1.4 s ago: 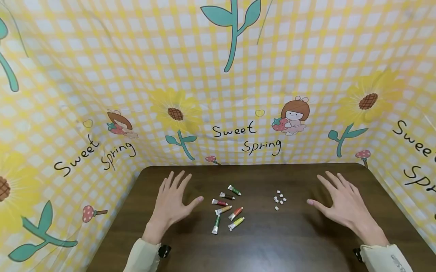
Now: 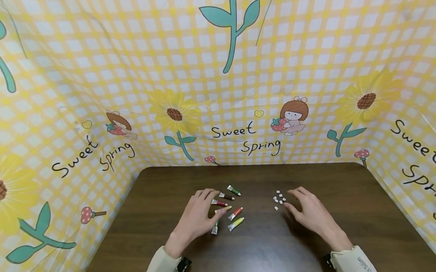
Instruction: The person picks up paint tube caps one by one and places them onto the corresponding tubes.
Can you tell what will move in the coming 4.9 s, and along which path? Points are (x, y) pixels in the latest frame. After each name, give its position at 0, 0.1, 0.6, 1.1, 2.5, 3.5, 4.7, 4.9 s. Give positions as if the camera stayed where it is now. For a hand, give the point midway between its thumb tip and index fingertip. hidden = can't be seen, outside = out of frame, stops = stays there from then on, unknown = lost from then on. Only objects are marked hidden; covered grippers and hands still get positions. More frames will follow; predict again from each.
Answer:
yellow paint tube: (236, 224) (236, 224) (236, 224) (236, 224) (242, 222) (243, 218) (246, 213) (247, 214)
left hand: (216, 199) (217, 201) (225, 211) (230, 217) (232, 218) (234, 217) (237, 212) (239, 213)
right hand: (277, 198) (276, 199) (270, 204) (267, 208) (269, 205) (271, 206) (264, 209) (262, 211)

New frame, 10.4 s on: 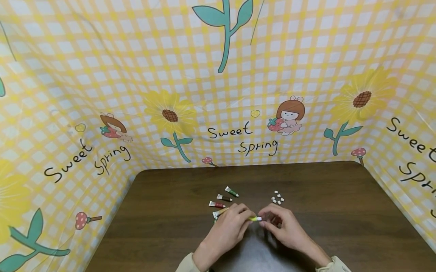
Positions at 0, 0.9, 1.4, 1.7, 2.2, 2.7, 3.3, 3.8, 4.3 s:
yellow paint tube: (253, 219) (253, 220) (254, 219) (254, 219) (254, 221) (256, 224) (259, 230) (260, 235) (261, 235)
small white cap: (260, 218) (259, 219) (259, 218) (259, 219) (260, 220) (262, 223) (264, 229) (266, 235) (267, 234)
left hand: (246, 217) (247, 218) (246, 217) (247, 218) (247, 219) (249, 222) (252, 229) (252, 234) (253, 234)
right hand: (251, 219) (251, 218) (252, 218) (252, 219) (252, 220) (256, 221) (264, 214) (268, 205) (270, 202)

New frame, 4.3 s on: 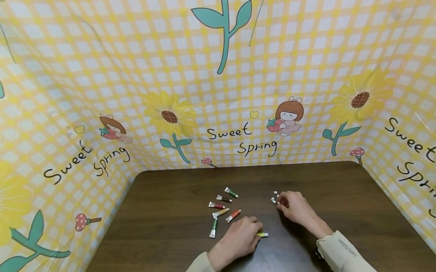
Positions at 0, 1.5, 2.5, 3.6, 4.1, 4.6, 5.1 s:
orange-red paint tube: (234, 215) hidden (242, 213) (244, 215) (247, 217) (250, 219) (253, 220)
small white cap: (279, 202) hidden hidden (272, 214) (268, 216) (265, 218) (263, 220)
left hand: (253, 234) (230, 210) (233, 211) (240, 213) (242, 216) (245, 217) (247, 219)
right hand: (269, 203) (272, 206) (272, 207) (262, 213) (260, 216) unknown

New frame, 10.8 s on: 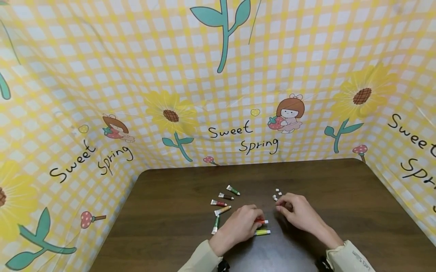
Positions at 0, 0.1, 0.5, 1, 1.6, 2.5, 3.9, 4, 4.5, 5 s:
right hand: (268, 206) (268, 205) (271, 203) (273, 200) (275, 198) (273, 197) (274, 202) stops

